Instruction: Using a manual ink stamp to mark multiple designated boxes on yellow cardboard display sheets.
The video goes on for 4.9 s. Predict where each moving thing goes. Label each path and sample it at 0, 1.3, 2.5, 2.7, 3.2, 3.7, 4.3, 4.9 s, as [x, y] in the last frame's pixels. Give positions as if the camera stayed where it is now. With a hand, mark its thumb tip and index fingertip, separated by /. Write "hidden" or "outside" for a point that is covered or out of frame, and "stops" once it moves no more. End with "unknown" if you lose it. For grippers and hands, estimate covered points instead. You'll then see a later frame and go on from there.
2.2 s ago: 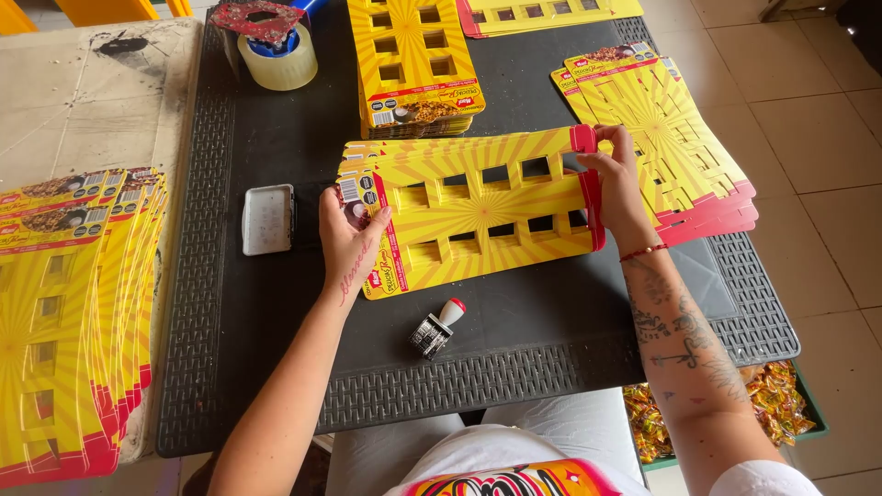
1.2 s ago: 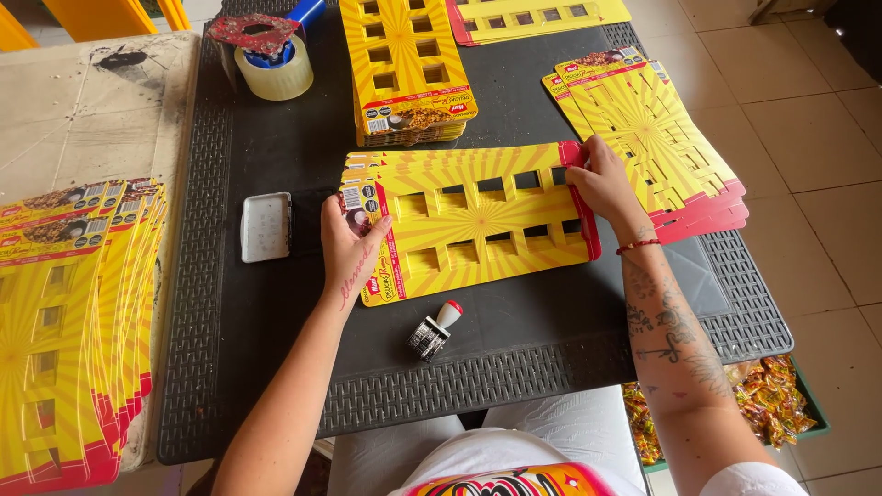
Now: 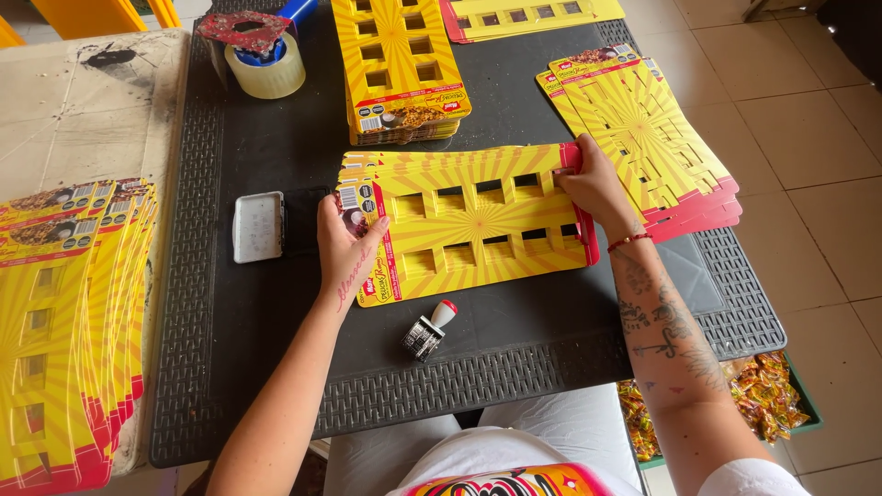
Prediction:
stack of yellow display sheets: [475, 222] [477, 198] [492, 192] [486, 214] [472, 215] stops
date stamp with red-tipped handle: [430, 329] [430, 329] [430, 329] [430, 329] [430, 329] [430, 329] [430, 329] [420, 345]
left hand: [395, 214]/[358, 199] [393, 214]/[321, 200] [386, 223]/[345, 174] [388, 245]/[352, 200] [403, 253]/[339, 198] [395, 300]/[361, 205] [378, 286]/[314, 183] [336, 271]/[286, 176]
right hand: [561, 183]/[566, 157] [588, 158]/[626, 139] [614, 157]/[620, 173] [588, 172]/[603, 175] [577, 183]/[579, 182] [583, 261]/[604, 230] [570, 242]/[581, 215] [445, 354]/[447, 338]

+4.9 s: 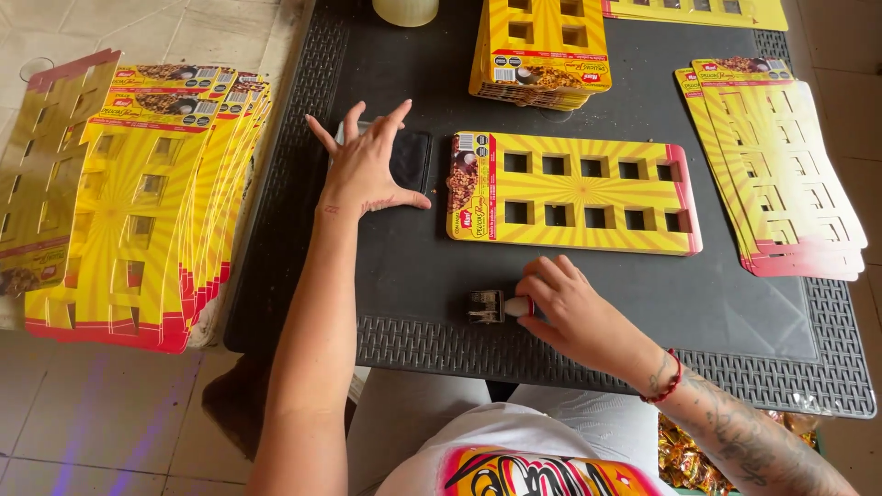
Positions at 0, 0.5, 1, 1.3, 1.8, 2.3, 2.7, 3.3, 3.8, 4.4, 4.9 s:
date stamp with red-tipped handle: [499, 307] [494, 204] [398, 188] [399, 179] [513, 107] [515, 112] [507, 131] [504, 136] [500, 136] [576, 219] [561, 290]
black ink pad with open lid: [394, 156] [392, 186] [384, 192] stops
left hand: [429, 213]/[406, 104] [398, 234]/[405, 134] [406, 238]/[399, 134] [405, 240]/[398, 138] [465, 243]/[444, 117] [488, 256]/[476, 177] [490, 254]/[476, 177] [490, 254]/[477, 177] [493, 256]/[478, 176] [489, 258]/[479, 175] [490, 228]/[483, 152]
right hand: [520, 322]/[527, 307] [502, 181]/[503, 172] [397, 197]/[392, 172] [397, 188]/[393, 163] [509, 108]/[520, 84] [506, 112]/[514, 76] [492, 142]/[503, 108] [491, 149]/[496, 117] [488, 150]/[489, 118] [553, 249]/[580, 212] [633, 250]/[634, 224]

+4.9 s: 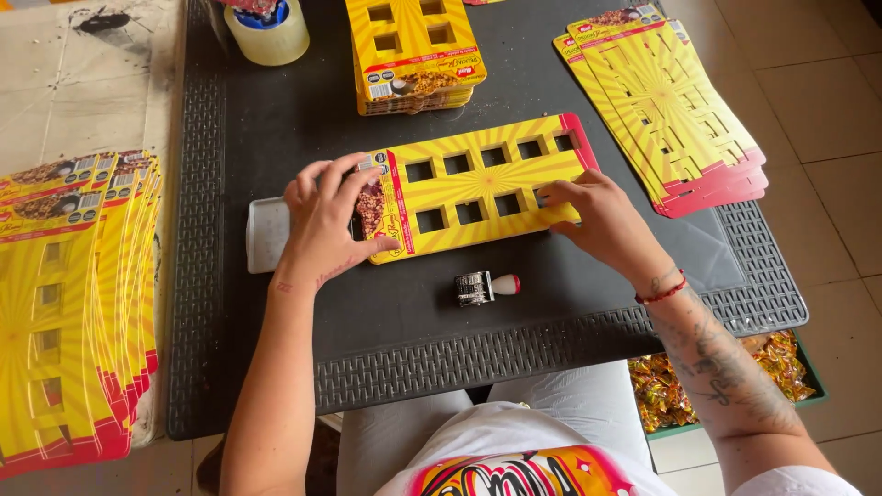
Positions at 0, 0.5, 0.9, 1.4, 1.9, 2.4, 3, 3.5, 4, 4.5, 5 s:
date stamp with red-tipped handle: [485, 288] [485, 288] [485, 288] [473, 292] [316, 216] [288, 229] [406, 121] [397, 129] [392, 152] stops
yellow cardboard display sheet: [480, 183] [549, 126] [658, 95] [658, 116] stops
left hand: [404, 244]/[377, 172] [364, 213]/[332, 147] [348, 198]/[327, 148] [334, 252]/[287, 152] [327, 283]/[308, 191] [331, 278]/[300, 202] [396, 260]/[363, 174] [414, 270]/[387, 196] stops
right hand: [551, 227]/[543, 201] [608, 191]/[615, 173] [644, 155]/[648, 143] [488, 292]/[487, 283] [306, 209]/[306, 197] [307, 255]/[284, 224] [401, 119]/[394, 92] [392, 140]/[380, 110] [383, 171]/[370, 133] stops

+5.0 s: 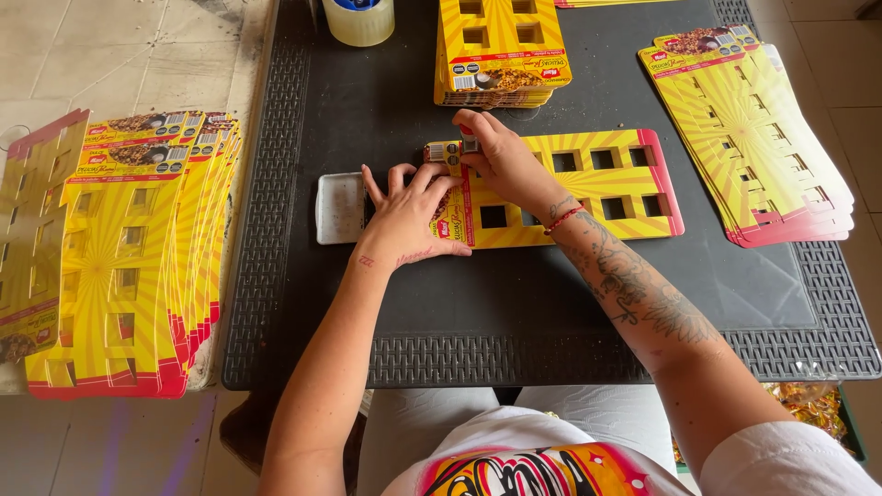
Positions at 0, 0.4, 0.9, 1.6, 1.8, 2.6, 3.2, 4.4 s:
date stamp with red-tipped handle: [470, 141] [470, 142] [505, 270] [510, 289] [510, 289] [510, 289] [497, 243] [405, 193]
yellow cardboard display sheet: [550, 189] [550, 189] [550, 189] [545, 189] [555, 186] [750, 139] stops
left hand: [475, 256]/[459, 184] [475, 256]/[461, 183] [463, 203]/[454, 165] [433, 180]/[424, 158] [429, 178]/[420, 158] [405, 177]/[401, 135] [393, 253]/[346, 137] [384, 261]/[354, 161]
right hand: [460, 158]/[451, 116] [460, 160]/[450, 115] [494, 294]/[515, 262] [622, 236]/[619, 220] [635, 248]/[632, 227] [683, 210]/[718, 179] [494, 237]/[508, 231] [400, 186]/[394, 172]

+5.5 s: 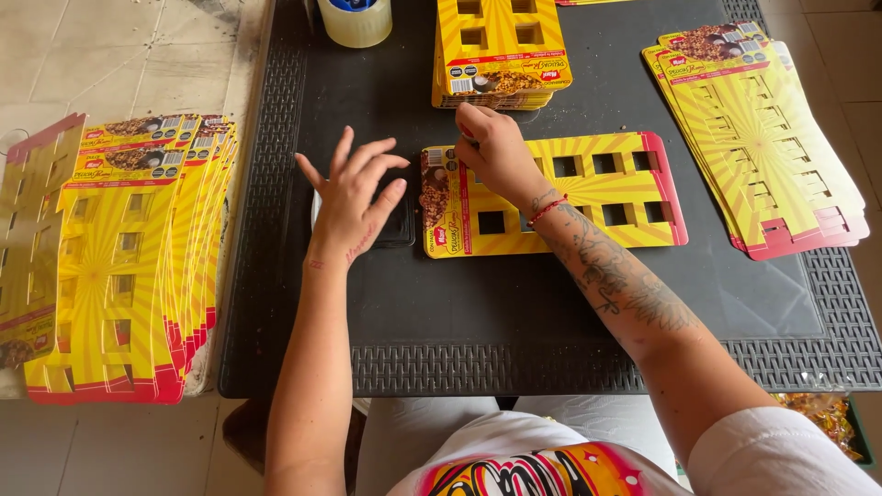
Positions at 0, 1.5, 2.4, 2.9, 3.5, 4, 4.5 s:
date stamp with red-tipped handle: [471, 141] [494, 308] [494, 308] [494, 308] [552, 254] [437, 198] [367, 197]
yellow cardboard display sheet: [550, 193] [546, 193] [841, 59] [754, 144] stops
left hand: [403, 181]/[405, 167] [373, 157]/[380, 150] [373, 162]/[375, 153] [378, 158]/[376, 149] [376, 157]/[374, 148] [383, 265]/[357, 149] [382, 261]/[351, 162]
right hand: [463, 139]/[470, 138] [615, 249]/[621, 218] [790, 180]/[820, 174] [635, 256]/[656, 221] [567, 261]/[561, 247] [414, 179]/[435, 176] [349, 208]/[355, 186]

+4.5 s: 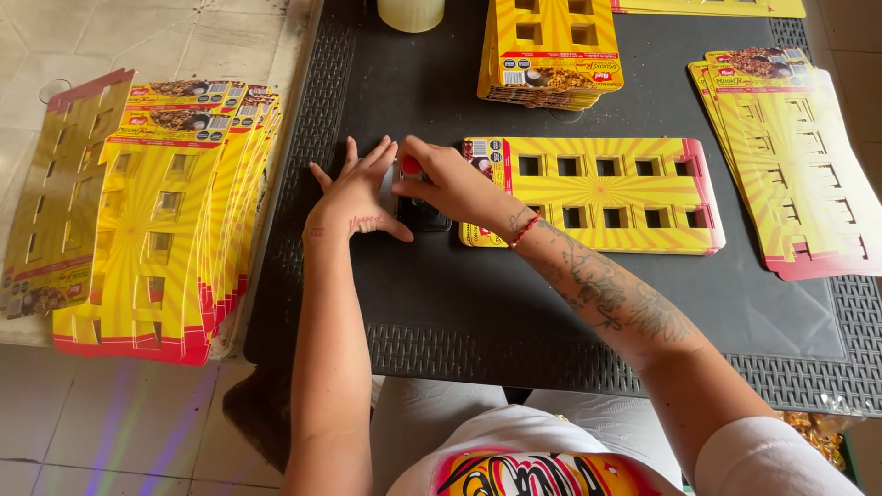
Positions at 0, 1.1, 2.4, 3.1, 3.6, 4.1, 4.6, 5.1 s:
date stamp with red-tipped handle: [411, 179] [538, 119] [518, 130] [519, 132] [518, 133] [572, 139] [535, 305] [535, 305]
left hand: [417, 245]/[393, 144] [410, 241]/[398, 145] [450, 191]/[436, 137] [450, 188]/[431, 138] [450, 187]/[431, 136] [448, 179]/[427, 130] [442, 173]/[428, 134] [437, 168]/[426, 135]
right hand: [394, 187]/[402, 166] [526, 104]/[540, 102] [503, 128]/[520, 122] [505, 129]/[522, 121] [504, 133]/[521, 126] [578, 118]/[590, 119] [631, 255]/[642, 220] [669, 258]/[665, 228]

